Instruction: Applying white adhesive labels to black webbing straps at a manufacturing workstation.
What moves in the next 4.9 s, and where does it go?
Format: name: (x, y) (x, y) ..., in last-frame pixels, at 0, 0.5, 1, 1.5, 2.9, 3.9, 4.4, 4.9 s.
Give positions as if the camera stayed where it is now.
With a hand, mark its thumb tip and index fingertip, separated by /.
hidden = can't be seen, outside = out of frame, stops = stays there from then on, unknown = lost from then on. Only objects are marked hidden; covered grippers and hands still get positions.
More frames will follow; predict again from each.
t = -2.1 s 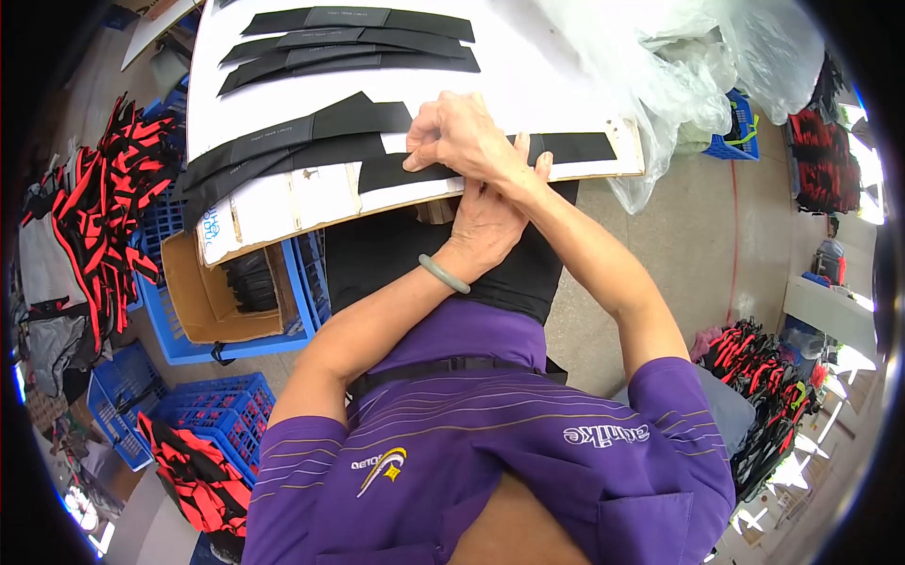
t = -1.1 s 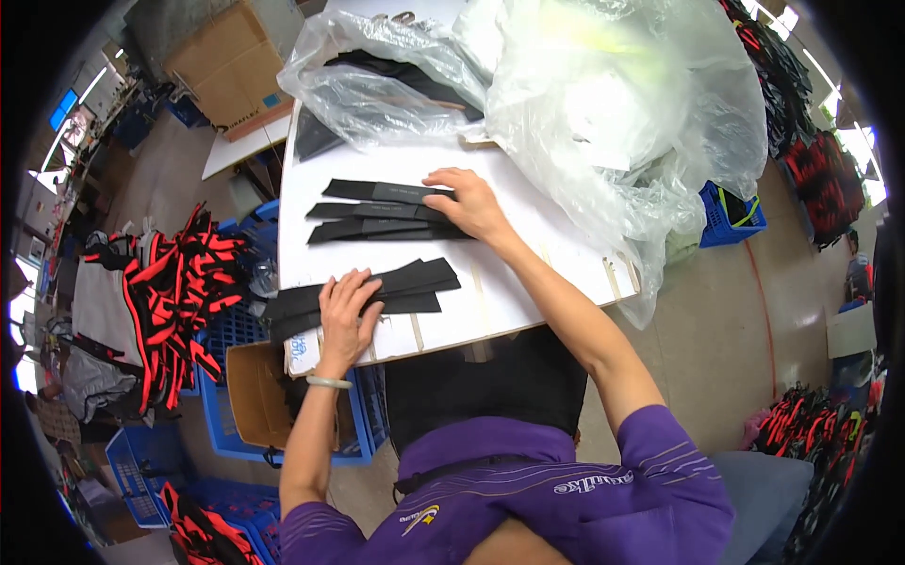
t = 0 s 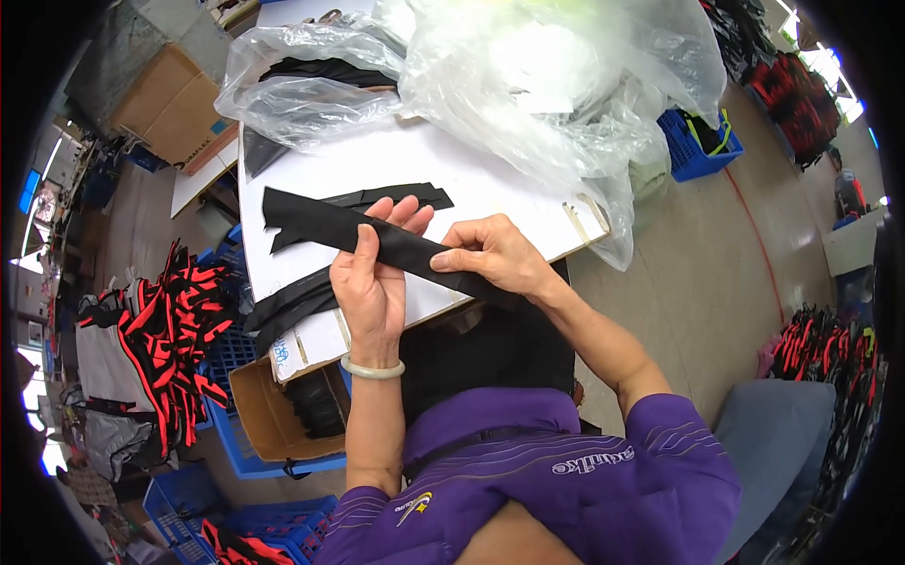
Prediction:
black webbing strap: (393, 246) (406, 239) (422, 236) (412, 230) (387, 280) (376, 277) (371, 277) (369, 273)
small white label: hidden hidden hidden (513, 113) (433, 266) (438, 286) (415, 292) (410, 295)
left hand: (364, 223)/(389, 209) (354, 200)/(385, 197) (402, 193)/(422, 219) (443, 214)/(448, 207) (431, 259)/(435, 252) (326, 251)/(366, 256) (319, 243)/(354, 254) (309, 245)/(346, 256)
right hand: (433, 266)/(443, 268) (441, 259)/(445, 235) (480, 221)/(485, 208) (534, 127)/(531, 114) (430, 294)/(439, 269) (426, 296)/(450, 285) (425, 298)/(429, 286) (428, 318)/(427, 295)

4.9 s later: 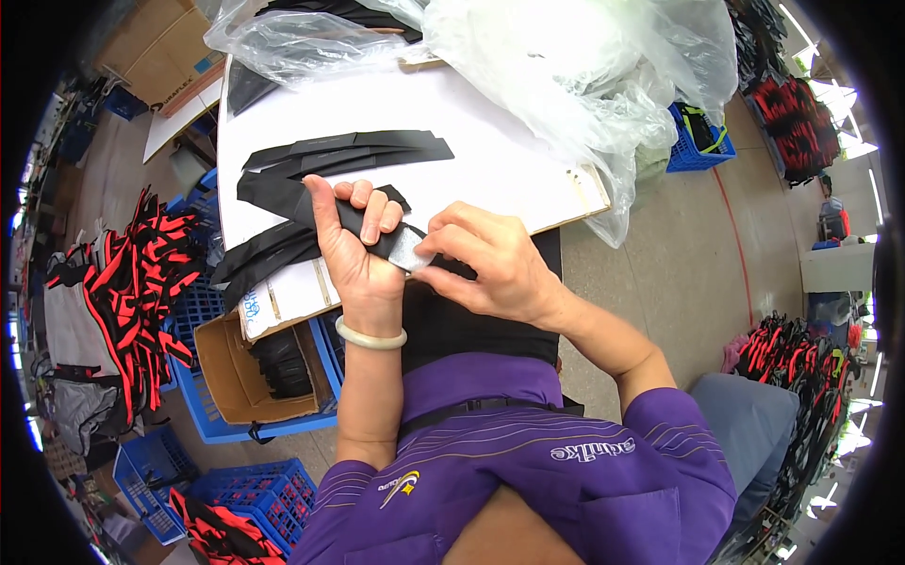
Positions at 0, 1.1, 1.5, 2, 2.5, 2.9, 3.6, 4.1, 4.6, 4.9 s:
black webbing strap: (359, 223) (335, 222) (319, 240) (343, 252) (379, 250) (463, 228) (477, 222) (473, 228) stops
left hand: (296, 186)/(337, 201) (304, 193)/(351, 215) (246, 222)/(295, 215) (344, 234)/(362, 244) (353, 229)/(405, 212) (476, 288)/(470, 257) (486, 271)/(503, 229) (495, 267)/(506, 226) stops
right hand: (425, 276)/(428, 251) (406, 246)/(404, 235) (391, 305)/(364, 256) (414, 304)/(404, 278) (448, 270)/(446, 253) (509, 221)/(506, 212) (537, 241)/(536, 224) stops

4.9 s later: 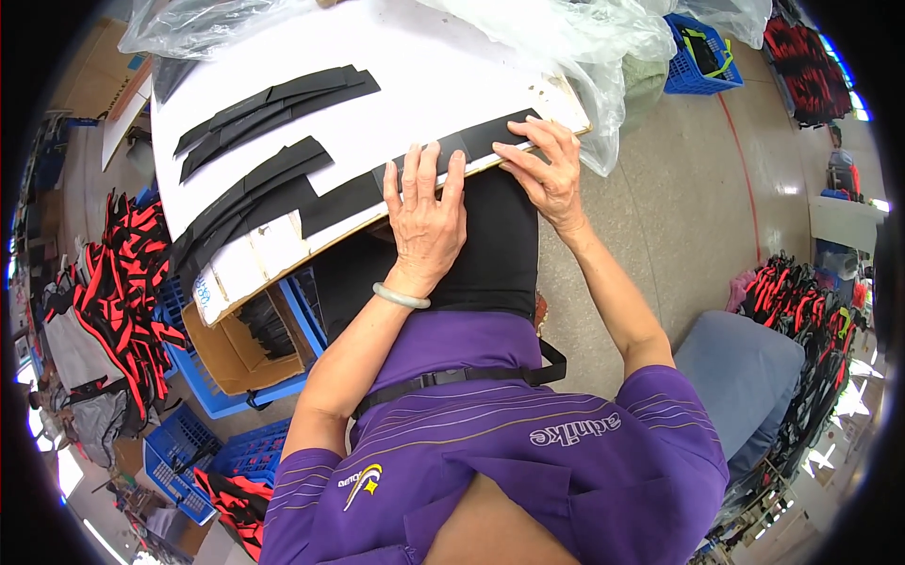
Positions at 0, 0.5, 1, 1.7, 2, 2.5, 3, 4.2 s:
black webbing strap: (419, 167) (418, 167) (420, 164) (420, 167) (417, 167) (426, 174) (428, 158) (245, 196)
left hand: (455, 197)/(461, 155) (453, 196)/(460, 155) (455, 196)/(463, 155) (459, 195)/(466, 155) (466, 189)/(466, 152) (454, 203)/(463, 163) (448, 202)/(463, 159) (250, 236)/(241, 211)
right hand: (505, 166)/(499, 150) (504, 166)/(500, 150) (507, 166)/(501, 147) (477, 159)/(479, 144) (359, 199)/(355, 181) (397, 147)/(400, 133) (525, 130)/(534, 112) (291, 97)/(292, 83)

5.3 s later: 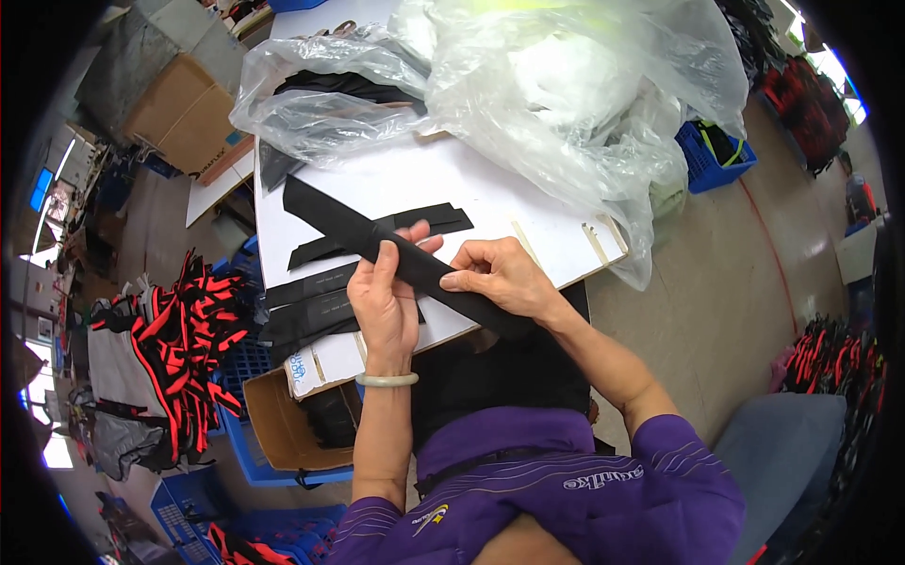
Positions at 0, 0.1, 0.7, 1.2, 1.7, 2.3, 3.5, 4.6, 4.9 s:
black webbing strap: (404, 260) (410, 266) (425, 250) (444, 257) (464, 264) (525, 266) (429, 283) (411, 288) (427, 292)
small white label: hidden hidden hidden hidden hidden (550, 57) (478, 271) (471, 335) (474, 323)
left hand: (387, 241)/(405, 236) (384, 237)/(411, 232) (378, 221)/(405, 213) (418, 207)/(443, 225) (466, 218)/(476, 244) (549, 258)/(545, 275) (458, 261)/(459, 259) (324, 248)/(366, 264) (369, 245)/(402, 257)
right hand: (446, 282)/(463, 283) (455, 287)/(469, 288) (460, 279)/(471, 245) (485, 297)/(499, 269) (540, 109)/(545, 106) (546, 67)/(548, 61) (473, 284)/(482, 262) (493, 338)/(502, 324) (490, 331)/(506, 317)

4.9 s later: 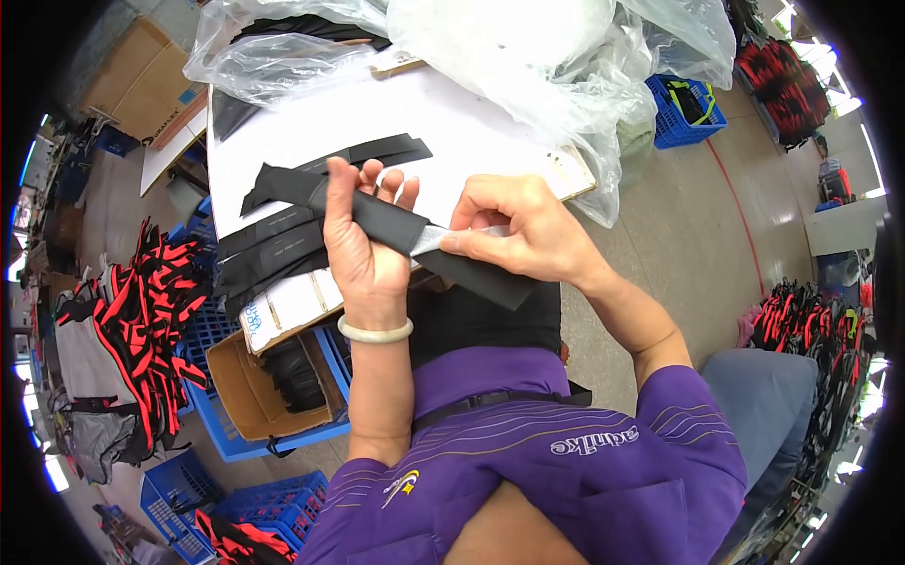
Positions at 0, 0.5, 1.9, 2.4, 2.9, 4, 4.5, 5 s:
black webbing strap: (385, 222) (374, 216) (352, 212) (347, 216) (346, 220) (390, 234) (394, 232) (456, 205)
left hand: (322, 162)/(357, 175) (313, 170)/(360, 187) (314, 162)/(360, 181) (294, 176)/(330, 189) (284, 181)/(324, 185) (374, 214)/(387, 202) (366, 215)/(380, 179) (306, 223)/(275, 205)
right hand: (454, 247)/(471, 232) (430, 258)/(446, 237) (439, 243)/(437, 226) (402, 241)/(401, 225) (409, 280)/(397, 240) (437, 285)/(440, 261) (453, 243)/(451, 229) (506, 199)/(510, 194)

